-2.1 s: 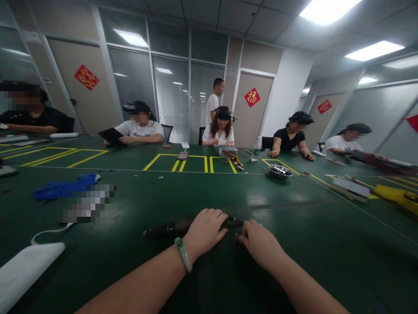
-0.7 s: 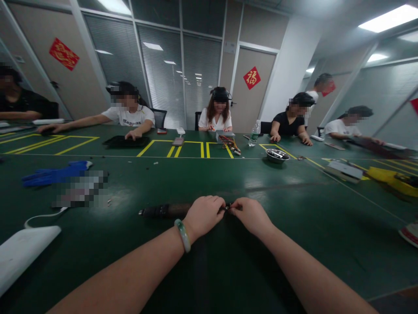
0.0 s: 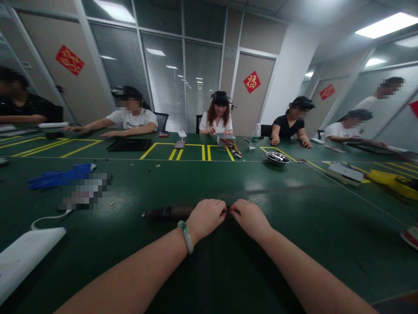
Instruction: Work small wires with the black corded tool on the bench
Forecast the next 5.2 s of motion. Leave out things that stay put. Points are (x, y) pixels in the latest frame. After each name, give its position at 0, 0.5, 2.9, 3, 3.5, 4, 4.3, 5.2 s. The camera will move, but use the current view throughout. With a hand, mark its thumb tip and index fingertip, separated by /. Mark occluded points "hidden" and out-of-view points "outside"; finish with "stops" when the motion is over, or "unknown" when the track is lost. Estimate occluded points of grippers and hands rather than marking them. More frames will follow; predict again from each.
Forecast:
black corded electric screwdriver: (186, 213) (185, 212) (315, 196) (315, 196) (308, 194) (283, 191) (217, 202) (205, 204)
left hand: (226, 214)/(225, 213) (225, 214)/(225, 213) (224, 220)/(227, 203) (224, 220)/(226, 202) (224, 220)/(226, 202) (226, 219)/(225, 193) (230, 215)/(228, 188) (226, 209)/(225, 196)
right hand: (233, 212)/(231, 214) (232, 210)/(228, 211) (218, 199)/(215, 188) (242, 189)/(244, 179) (316, 200)/(333, 204) (287, 196)/(294, 191) (237, 205)/(237, 195) (249, 208)/(249, 210)

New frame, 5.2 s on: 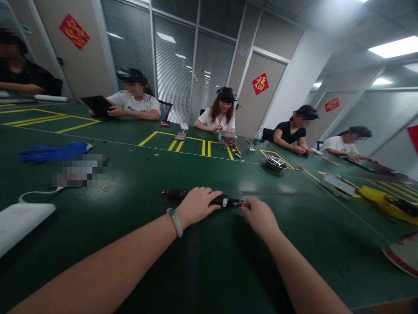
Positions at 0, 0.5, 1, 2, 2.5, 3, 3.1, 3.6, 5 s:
black corded electric screwdriver: (202, 198) (189, 199) (186, 200) stops
left hand: (221, 206)/(222, 193) (215, 209)/(216, 198) (218, 207)/(218, 205) stops
right hand: (243, 208)/(243, 209) (230, 210)/(229, 210) (229, 207)/(228, 208) (225, 209)/(224, 210) (226, 209)/(225, 209) (227, 209)/(226, 210) (228, 209)/(227, 210) (227, 209)/(226, 209) (224, 205)/(223, 203)

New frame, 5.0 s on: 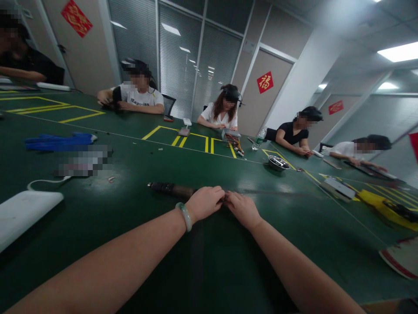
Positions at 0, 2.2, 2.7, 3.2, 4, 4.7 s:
black corded electric screwdriver: (188, 193) (304, 205) (304, 205) (301, 203) (194, 191) (195, 192)

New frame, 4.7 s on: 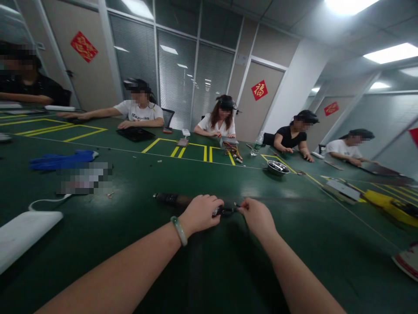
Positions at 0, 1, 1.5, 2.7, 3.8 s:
left hand: (221, 216)/(222, 208) (225, 219)/(223, 215) (225, 220)/(222, 217) (224, 219)/(224, 213) (223, 221)/(224, 206)
right hand: (242, 209)/(243, 210) (233, 220)/(233, 219) (233, 220)/(233, 219) (229, 217)/(229, 216) unknown

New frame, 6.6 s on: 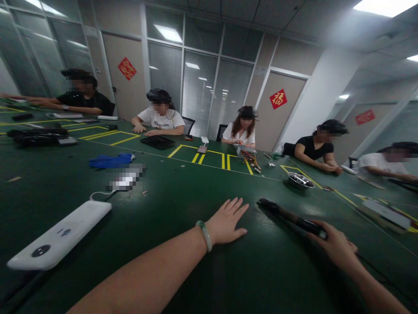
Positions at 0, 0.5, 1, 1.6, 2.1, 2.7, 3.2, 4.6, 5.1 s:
black corded electric screwdriver: (294, 219) (214, 206) (217, 208) (214, 207) (212, 207) (212, 206) (211, 206) hidden hidden
left hand: (248, 232)/(249, 205) (247, 216)/(247, 199) (243, 222)/(244, 215) (240, 220)/(240, 217) (240, 221)/(240, 217) (240, 218)/(239, 216) (239, 218)/(238, 217) (242, 222)/(245, 203) (236, 213)/(232, 199)
right hand: (312, 229)/(312, 223) (233, 219)/(232, 203) (260, 237)/(262, 237) (254, 221)/(250, 217) (249, 216)/(247, 216) stops

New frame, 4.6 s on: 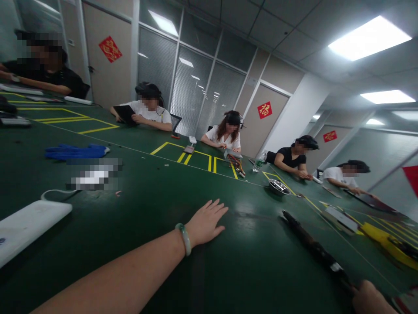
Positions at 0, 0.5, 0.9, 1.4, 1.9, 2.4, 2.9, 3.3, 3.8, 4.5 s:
black corded electric screwdriver: hidden hidden (317, 250) (317, 250) (317, 250) (314, 243) (297, 231) (223, 213) (198, 213) (195, 212)
left hand: (225, 227)/(229, 208) (220, 218)/(216, 204) (222, 237)/(233, 222) (216, 245)/(229, 223) (224, 241)/(232, 223) (227, 238)/(232, 222) (229, 238)/(233, 220) (233, 227)/(238, 209) (228, 222)/(227, 204) (219, 228)/(219, 220)

